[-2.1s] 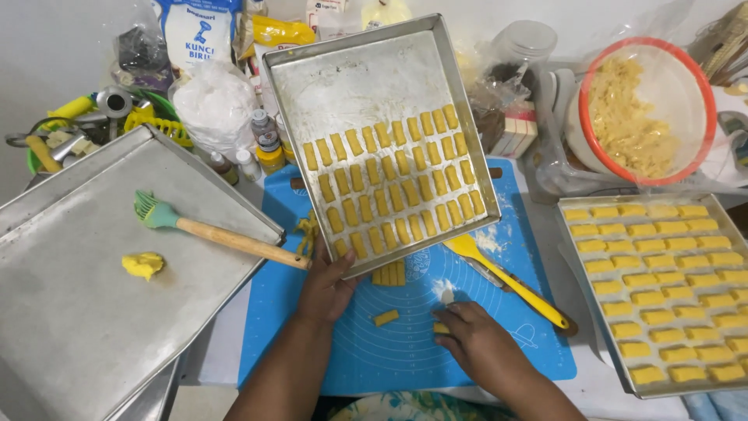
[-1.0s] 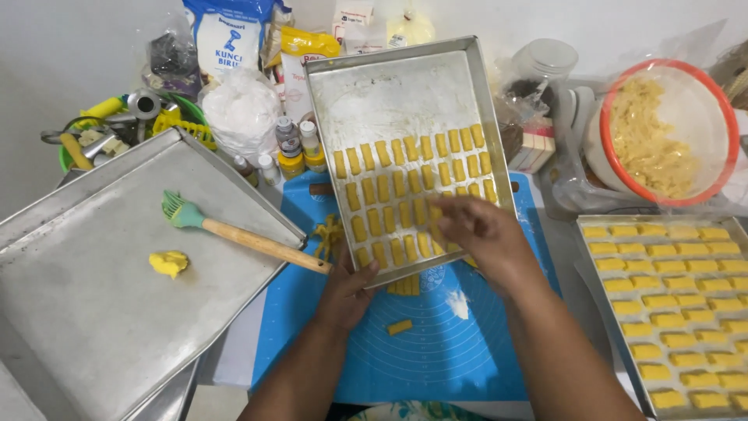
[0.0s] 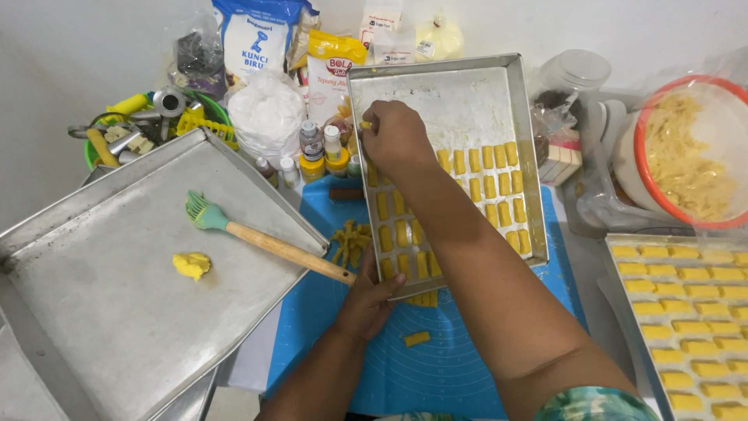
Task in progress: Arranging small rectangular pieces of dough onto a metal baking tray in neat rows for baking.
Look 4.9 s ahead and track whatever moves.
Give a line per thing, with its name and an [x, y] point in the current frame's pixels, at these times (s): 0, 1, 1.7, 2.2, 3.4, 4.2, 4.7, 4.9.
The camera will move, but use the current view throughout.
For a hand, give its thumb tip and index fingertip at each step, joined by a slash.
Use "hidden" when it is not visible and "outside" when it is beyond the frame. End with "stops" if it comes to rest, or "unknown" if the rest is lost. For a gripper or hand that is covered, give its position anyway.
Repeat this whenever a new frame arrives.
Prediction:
metal baking tray partly filled with dough: [446, 173] [436, 168] [436, 170] [439, 171] [454, 179] [428, 167] [436, 168] [447, 170]
yellow spatula: [544, 312] [544, 312] [544, 312] [544, 312] [544, 312] [544, 312] [526, 292] [529, 294]
small rectangular dough piece: [366, 125] [355, 134] [357, 135] [360, 136] hidden [350, 139] [351, 143] [362, 141]
small rectangular dough piece: [417, 338] [417, 338] hidden hidden [369, 95] [342, 110] [344, 116] [355, 113]
left hand: [410, 273]/[391, 228] [402, 268]/[380, 226] [400, 273]/[389, 232] [402, 275]/[394, 235] [410, 277]/[396, 232] [395, 268]/[377, 229] [385, 265]/[383, 234] [396, 273]/[392, 233]
right hand: [371, 132]/[368, 122] [431, 260]/[418, 268] [429, 361]/[401, 341] [417, 355]/[396, 338] [374, 96]/[376, 92] [485, 201]/[478, 190] [537, 320]/[532, 300] [537, 312]/[541, 287]

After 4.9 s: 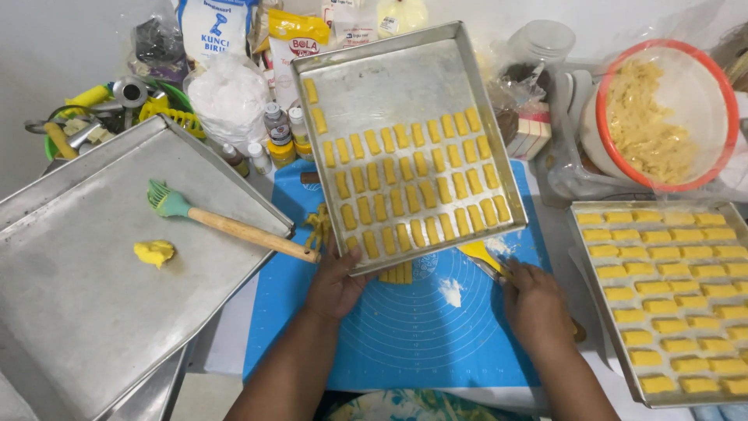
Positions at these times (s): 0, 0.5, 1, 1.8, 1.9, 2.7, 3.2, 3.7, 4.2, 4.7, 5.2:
metal baking tray partly filled with dough: [407, 145] [491, 188] [505, 140] [453, 106] [450, 105] [441, 111] [443, 116] [439, 115] [431, 140] [447, 147] [445, 148]
yellow spatula: [493, 263] [500, 282] stops
knife with wooden handle: [491, 271] [508, 280] [526, 289] stops
small rectangular dough piece: [319, 119] [390, 143] [383, 81] [303, 21] [301, 23] [305, 33] [319, 47] [336, 65] [344, 112] [359, 115] [359, 115]
small rectangular dough piece: [311, 91] [382, 112] [379, 43] hidden hidden outside outside [324, 10] [330, 69] [349, 70] [347, 71]
small rectangular dough piece: hidden [332, 269] [332, 269] hidden hidden hidden hidden [440, 329] [441, 200] [388, 102] [372, 106]
left hand: [360, 249]/[358, 211] [426, 293]/[417, 238] [411, 262]/[406, 203] [354, 229]/[339, 162] [352, 231]/[335, 165] [355, 235]/[337, 174] [372, 248]/[357, 184] [401, 251]/[380, 197] [402, 268]/[381, 212] [404, 274]/[383, 219] [405, 275]/[387, 220]
right hand: [506, 282]/[511, 258] [510, 279]/[503, 269] [499, 277]/[496, 267] [418, 245]/[418, 220] [409, 244]/[408, 219] [373, 246]/[371, 223] [356, 270]/[354, 241] [443, 332]/[429, 315] [447, 194]/[443, 175] [393, 111]/[394, 91] [379, 113]/[380, 103]

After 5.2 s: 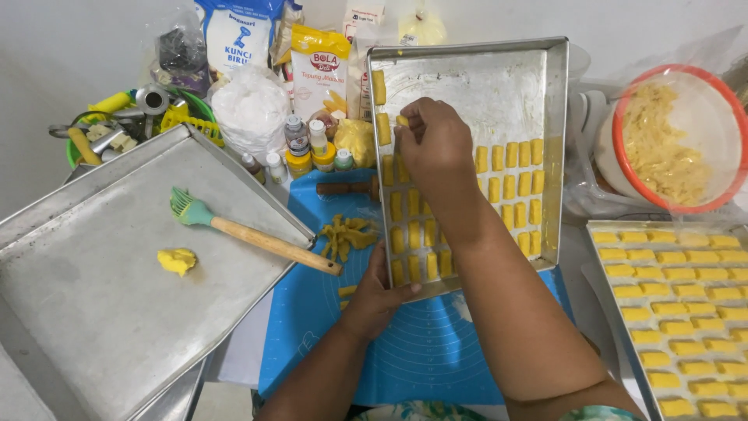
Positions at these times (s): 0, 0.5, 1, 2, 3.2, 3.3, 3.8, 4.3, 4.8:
metal baking tray partly filled with dough: [467, 164] [466, 164] [464, 167] [477, 122] [453, 134] [460, 141] [488, 176] stops
small rectangular dough piece: [383, 129] [381, 129] [377, 127] [358, 45] [364, 76] [377, 91] [407, 129] [406, 129] [400, 128]
small rectangular dough piece: [379, 88] [376, 88] [373, 90] hidden [357, 24] [370, 37] [404, 82] [402, 83] [396, 83]
small rectangular dough piece: [402, 122] [398, 130] [395, 128] [381, 52] [384, 81] [396, 95] [423, 131] stops
small rectangular dough piece: [347, 290] [347, 290] [347, 290] hidden [458, 343] [474, 249] [427, 77] [415, 76] [409, 85]
left hand: [425, 288]/[406, 232] [426, 288]/[405, 231] [425, 282]/[401, 225] [410, 245]/[390, 186] [431, 270]/[398, 209] [437, 283]/[404, 221] [454, 308]/[428, 250] stops
right hand: [404, 128]/[405, 118] [411, 126]/[402, 119] [444, 244]/[435, 240] [400, 293]/[383, 276] [471, 351]/[449, 330] [490, 251]/[478, 224] [429, 83]/[441, 71] [419, 74]/[420, 76] [425, 82]/[415, 76]

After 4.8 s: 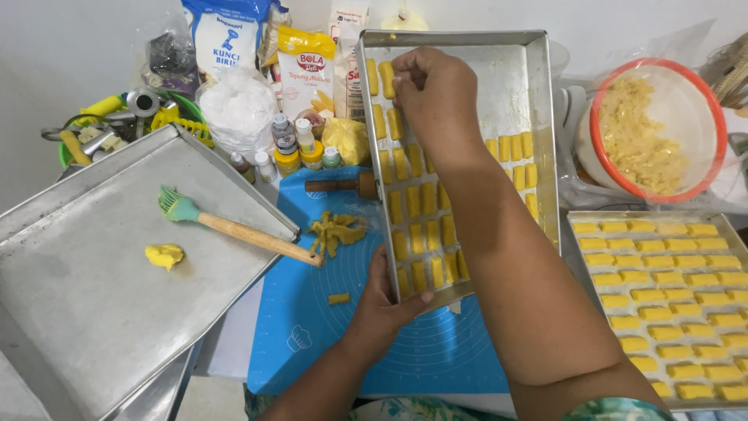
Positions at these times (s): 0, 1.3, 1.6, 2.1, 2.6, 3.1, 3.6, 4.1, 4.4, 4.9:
metal baking tray partly filled with dough: [459, 164] [396, 96] [416, 97] [445, 113] [436, 142] [433, 162] [433, 163] [433, 162] [433, 162] [419, 160]
small rectangular dough piece: [379, 120] [279, 36] [295, 32] [341, 54] [355, 99] [359, 125] [357, 125] [356, 126] [356, 126] [335, 130]
small rectangular dough piece: [373, 77] hidden hidden [332, 9] [347, 58] [352, 87] [352, 88] [349, 88] [350, 89] [328, 100]
small rectangular dough piece: [395, 123] [305, 37] [321, 35] [363, 56] [372, 102] [373, 126] [373, 127] [371, 127] [371, 128] [350, 129]
small rectangular dough piece: [387, 80] hidden hidden [354, 12] [364, 60] [367, 88] [365, 88] [364, 89] [364, 90] [341, 100]
small rectangular dough piece: [338, 298] hidden hidden hidden [460, 293] [397, 120] [385, 116] [382, 123] [382, 120] [362, 126]
left hand: [429, 290]/[407, 238] [378, 236]/[344, 176] [389, 241]/[354, 177] [410, 251]/[384, 192] [410, 262]/[382, 208] [405, 273]/[381, 224] [406, 276]/[383, 224] [406, 274]/[382, 224] [406, 275]/[382, 224] [383, 255]/[364, 211]
right hand: [401, 76]/[392, 70] [364, 301]/[352, 293] [364, 301]/[353, 290] [365, 310]/[354, 297] [469, 295]/[450, 269] [404, 127]/[408, 107] [389, 123]/[390, 112] [397, 118]/[392, 111] [385, 130]/[385, 113] [446, 258]/[440, 253]

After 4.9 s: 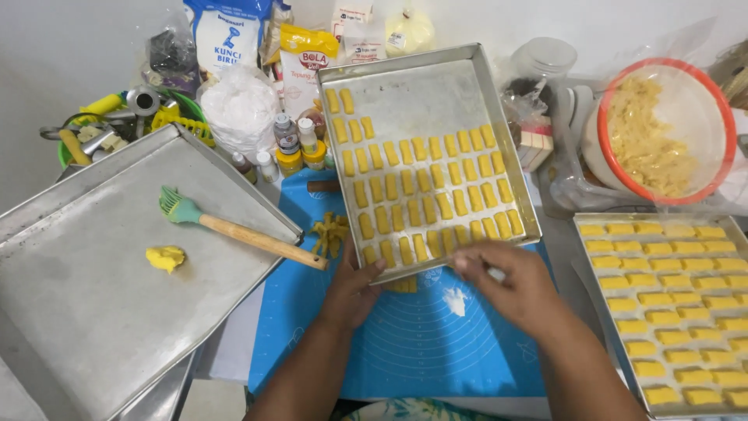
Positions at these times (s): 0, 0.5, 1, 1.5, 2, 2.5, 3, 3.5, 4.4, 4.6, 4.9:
metal baking tray partly filled with dough: [425, 161] [424, 154] [412, 140] [403, 139] [406, 140] [407, 142] [404, 144] [406, 145] [406, 147] [410, 149] [412, 153]
yellow spatula: hidden [485, 273] [481, 258] [471, 250] [464, 248] [462, 246] [458, 252] [459, 258] [502, 291] [506, 296] [482, 282]
small rectangular dough piece: [340, 131] [335, 124] [324, 116] [316, 115] [319, 115] [320, 116] [318, 118] [320, 119] [324, 121] stops
small rectangular dough piece: [333, 101] [329, 97] [317, 87] [309, 86] [312, 88] [313, 88] [311, 90] [313, 89] [318, 92] [324, 91] [324, 93]
small rectangular dough piece: [355, 130] [350, 124] [339, 117] [331, 114] [335, 116] [335, 117] [333, 118] [335, 118] [338, 121] stops
small rectangular dough piece: [347, 101] [343, 96] [331, 87] [323, 86] [326, 86] [327, 88] [325, 89] [328, 89] [332, 92] [338, 91] [338, 93]
small rectangular dough piece: [368, 127] [363, 120] [352, 112] [344, 110] [347, 112] [348, 113] [347, 114] [348, 115] [351, 118] [356, 118] [358, 119]
small rectangular dough piece: hidden hidden [413, 262] [413, 262] [413, 262] [413, 262] [413, 262] [413, 262] [464, 270] [470, 274] [472, 275]
small rectangular dough piece: hidden hidden hidden [405, 263] [405, 263] [405, 263] [405, 263] [405, 263] [458, 265] [464, 271] [464, 271]
small rectangular dough piece: hidden hidden hidden [399, 262] [399, 262] [399, 262] [399, 262] [399, 262] [451, 261] [457, 266] [456, 267]
small rectangular dough piece: hidden hidden hidden [392, 264] [392, 264] [392, 264] [392, 264] [392, 264] [444, 257] [450, 262] [448, 264]
left hand: [389, 259]/[369, 214] [375, 248]/[363, 209] [363, 244]/[353, 200] [356, 242]/[346, 198] [356, 243]/[348, 200] [357, 244]/[350, 202] [356, 245]/[347, 202] [357, 247]/[348, 205] stops
right hand: [454, 262]/[448, 256] [511, 299]/[492, 270] [481, 263]/[468, 250] [464, 252]/[453, 239] [456, 250]/[443, 243] [456, 249]/[449, 242] [449, 254]/[436, 244] [452, 262]/[436, 250] [501, 302]/[498, 285] [508, 306]/[505, 284] [474, 282]/[479, 264]

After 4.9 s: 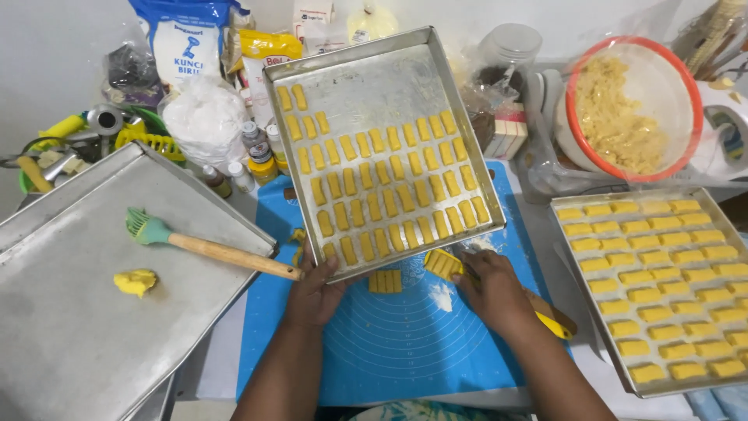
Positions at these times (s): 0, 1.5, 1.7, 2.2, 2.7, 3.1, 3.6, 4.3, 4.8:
small rectangular dough piece: [284, 98] [290, 101] [290, 101] [291, 103] [293, 105] [292, 105] [291, 105] [299, 104] [300, 104]
small rectangular dough piece: [299, 97] [305, 100] [305, 99] [307, 102] [308, 104] [307, 104] [307, 104] [314, 103] [315, 103]
small rectangular dough piece: [456, 269] [454, 266] [469, 263] [479, 288] [474, 288] [481, 289] [480, 287] [477, 311] [474, 312]
right hand: [457, 277]/[462, 257] [451, 273]/[456, 264] [468, 270]/[468, 258] [488, 294]/[473, 272] [487, 274]/[467, 270] [483, 271]/[471, 267] [487, 274]/[472, 268] [494, 318]/[485, 292] [472, 325]/[464, 293]

